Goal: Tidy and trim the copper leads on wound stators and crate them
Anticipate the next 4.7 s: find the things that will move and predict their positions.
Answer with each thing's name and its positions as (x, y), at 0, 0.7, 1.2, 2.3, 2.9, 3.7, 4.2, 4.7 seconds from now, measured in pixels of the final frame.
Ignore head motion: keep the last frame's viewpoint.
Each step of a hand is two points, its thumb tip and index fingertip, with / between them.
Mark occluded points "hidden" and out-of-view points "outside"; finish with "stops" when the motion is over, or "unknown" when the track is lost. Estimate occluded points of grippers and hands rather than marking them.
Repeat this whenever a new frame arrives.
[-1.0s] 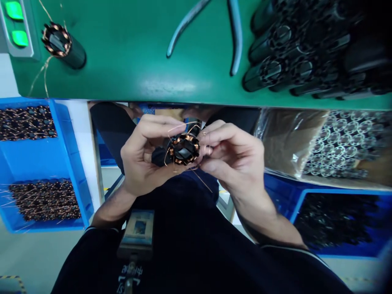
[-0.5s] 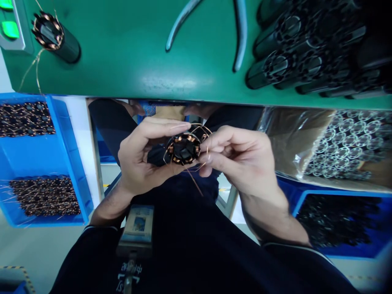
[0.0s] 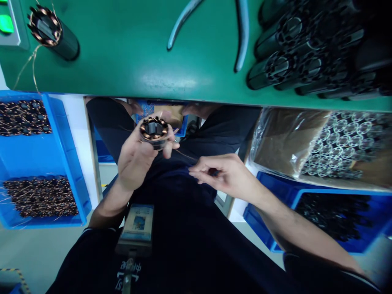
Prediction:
copper-wound stator with wire leads: (154, 132) (179, 142) (179, 147) (182, 151) (191, 156) (188, 151) (190, 153) (192, 152)
left hand: (151, 145)/(171, 119) (183, 167)/(187, 129) (169, 156)/(195, 135) (207, 178)/(192, 137) (212, 177)/(204, 144) (219, 166)/(206, 144) (212, 168)/(204, 142) (211, 170)/(202, 141)
right hand: (193, 172)/(197, 175) (196, 169)/(205, 166) (231, 173)/(243, 114) (240, 147)/(233, 105) (221, 150)/(215, 134) (211, 160)/(202, 114) (208, 160)/(215, 149) (208, 161)/(213, 160)

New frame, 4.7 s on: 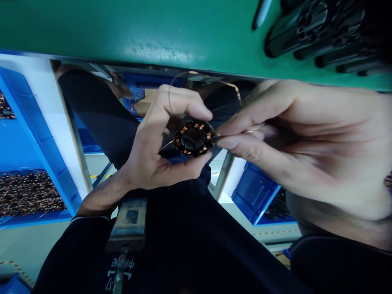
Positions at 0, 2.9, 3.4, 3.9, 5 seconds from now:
copper-wound stator with wire leads: (194, 137) (180, 129) (168, 115) (181, 126) (191, 147)
left hand: (220, 158)/(207, 122) (213, 157)/(188, 111) (198, 131)/(174, 93) (204, 155)/(200, 89) (207, 162)/(212, 115)
right hand: (213, 148)/(220, 146) (215, 125)/(213, 125) (199, 167)/(206, 160) (225, 137)/(227, 123) (217, 153)/(192, 106)

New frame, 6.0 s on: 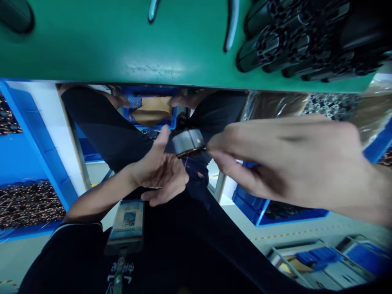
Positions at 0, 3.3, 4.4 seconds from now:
copper-wound stator with wire leads: hidden (181, 149) (183, 132)
left hand: (169, 153)/(168, 197) (190, 156)/(188, 140) (199, 153)/(175, 122)

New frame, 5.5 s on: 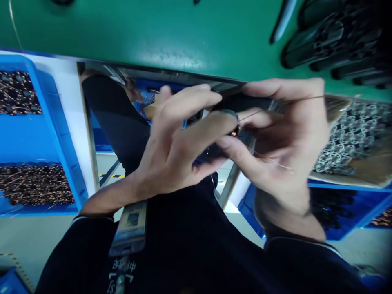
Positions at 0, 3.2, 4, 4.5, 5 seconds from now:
copper-wound stator with wire leads: (225, 127) (231, 131) (228, 147) (142, 138) (131, 23)
left hand: (210, 152)/(197, 129) (212, 185)/(213, 187) unknown
right hand: (208, 151)/(257, 84) (232, 134)/(218, 129) (241, 151)/(232, 117) (159, 153)/(156, 96) outside

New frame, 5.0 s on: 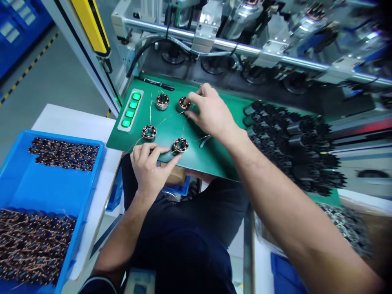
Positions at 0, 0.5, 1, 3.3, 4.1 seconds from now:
copper-wound stator with wire leads: (180, 146) (182, 133) stops
copper-wound stator with wire leads: (183, 105) (235, 188) (253, 202) (240, 207) (236, 208)
left hand: (180, 152)/(170, 149) (213, 202)/(194, 178) (241, 206)/(215, 190) (228, 213)/(233, 195) (235, 223)/(226, 198)
right hand: (191, 111)/(186, 103) (224, 205)/(231, 204) unknown

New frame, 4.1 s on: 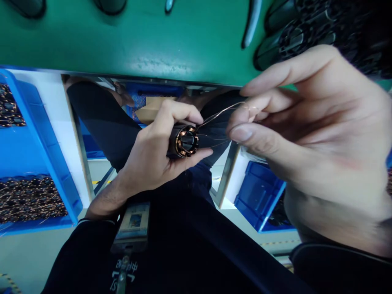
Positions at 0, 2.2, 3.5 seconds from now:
copper-wound stator with wire leads: (184, 140) (185, 138) (188, 149)
left hand: (210, 153)/(199, 121) (186, 137)/(190, 128) (216, 157)/(207, 131)
right hand: (214, 147)/(245, 95) (205, 152)/(208, 142) unknown

